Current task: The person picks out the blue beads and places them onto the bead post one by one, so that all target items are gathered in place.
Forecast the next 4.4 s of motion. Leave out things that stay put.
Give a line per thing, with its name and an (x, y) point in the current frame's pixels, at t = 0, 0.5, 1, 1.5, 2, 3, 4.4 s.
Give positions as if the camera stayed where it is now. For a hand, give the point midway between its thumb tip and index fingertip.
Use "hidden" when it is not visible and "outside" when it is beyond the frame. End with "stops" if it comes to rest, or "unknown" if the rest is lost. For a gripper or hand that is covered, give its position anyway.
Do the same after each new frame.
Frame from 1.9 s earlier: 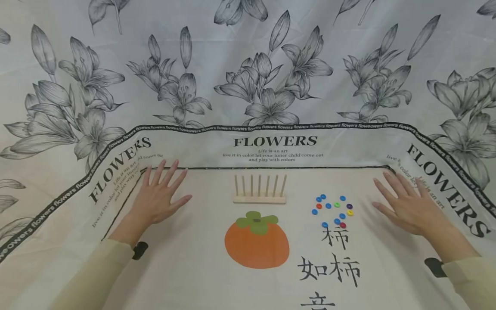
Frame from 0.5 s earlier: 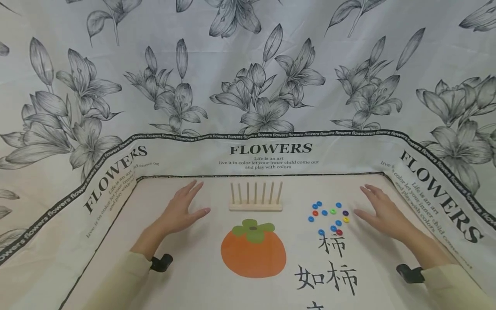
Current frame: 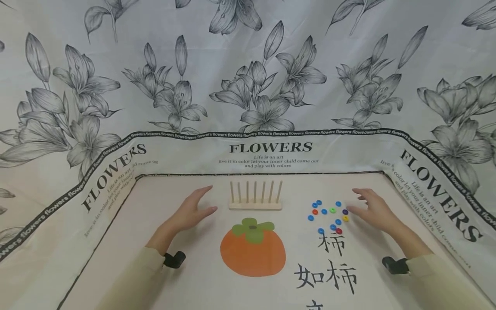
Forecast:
blue bead: (338, 203) (338, 203) (338, 203) (338, 203) (338, 204) (341, 199) (278, 191)
left hand: (223, 196) (232, 197) (239, 201) stops
right hand: (356, 198) (350, 199) (347, 202) (345, 203) (345, 205) (346, 198) (283, 192)

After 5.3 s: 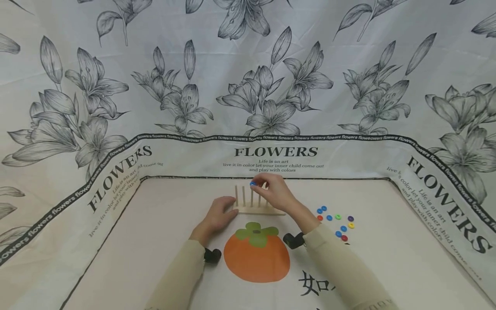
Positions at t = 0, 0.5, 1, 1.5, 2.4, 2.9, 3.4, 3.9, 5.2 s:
blue bead: (253, 185) (245, 182) (237, 182) (237, 186) (237, 205) stops
right hand: (258, 185) (250, 184) (243, 185) (243, 187) (288, 190) (327, 195) (334, 202) (331, 207) (333, 202)

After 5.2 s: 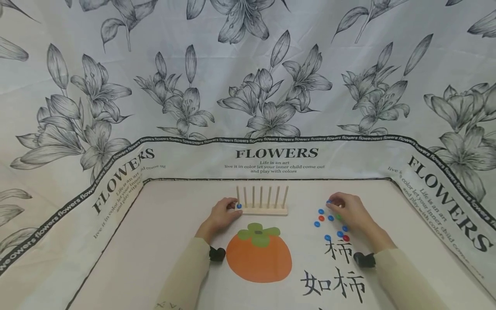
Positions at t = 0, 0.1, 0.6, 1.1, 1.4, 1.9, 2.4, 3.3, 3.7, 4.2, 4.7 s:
blue bead: (329, 202) (327, 201) (311, 196) (290, 194) (277, 193) (256, 188) (246, 183) (239, 185) (237, 185) (239, 204) (239, 204)
right hand: (334, 203) (332, 201) (317, 197) (295, 195) (283, 195) (263, 188) (252, 184) (244, 186) (244, 187) (248, 186) (261, 188)

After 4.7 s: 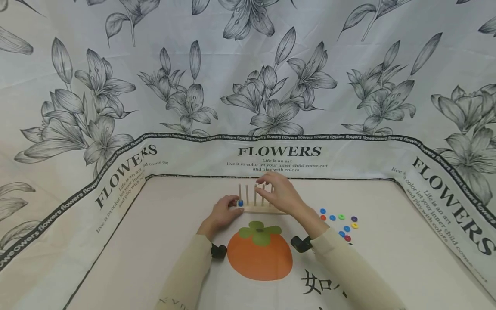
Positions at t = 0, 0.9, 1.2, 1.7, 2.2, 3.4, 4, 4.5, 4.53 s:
blue bead: (322, 211) (322, 211) (322, 211) (322, 211) (322, 211) (323, 211) (323, 210) (318, 202) (317, 202)
right hand: (263, 186) (290, 192) (298, 193) (313, 198) (328, 202) (329, 210) (329, 209) (324, 202) (323, 202)

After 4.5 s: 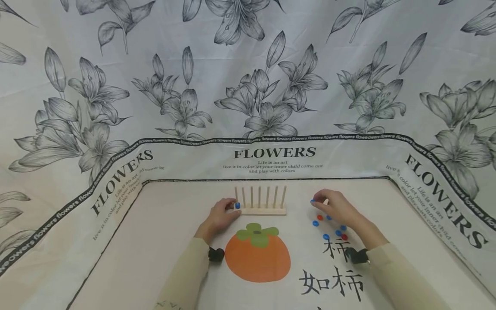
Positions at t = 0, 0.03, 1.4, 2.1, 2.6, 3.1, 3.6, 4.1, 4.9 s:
blue bead: (313, 201) (312, 202) (261, 197) (245, 187) (236, 186) (236, 185) (236, 187) (235, 187) (238, 202)
right hand: (319, 202) (318, 202) (266, 197) (252, 184) (242, 185) (241, 186) (243, 188) (243, 189) (270, 197)

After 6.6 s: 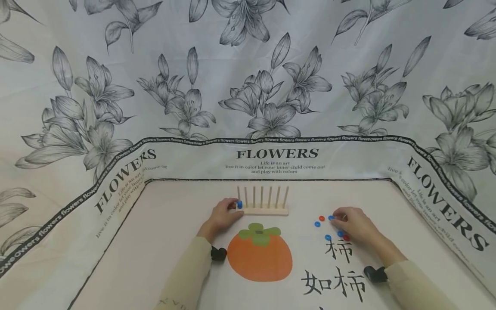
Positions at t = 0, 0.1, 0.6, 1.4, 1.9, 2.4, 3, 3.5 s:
blue bead: (331, 218) (330, 218) (329, 218) (320, 214) (300, 208) (274, 203) (251, 196) (241, 189)
right hand: (338, 219) (336, 219) (334, 219) (325, 213) (306, 209) (280, 204) (257, 197) (247, 189)

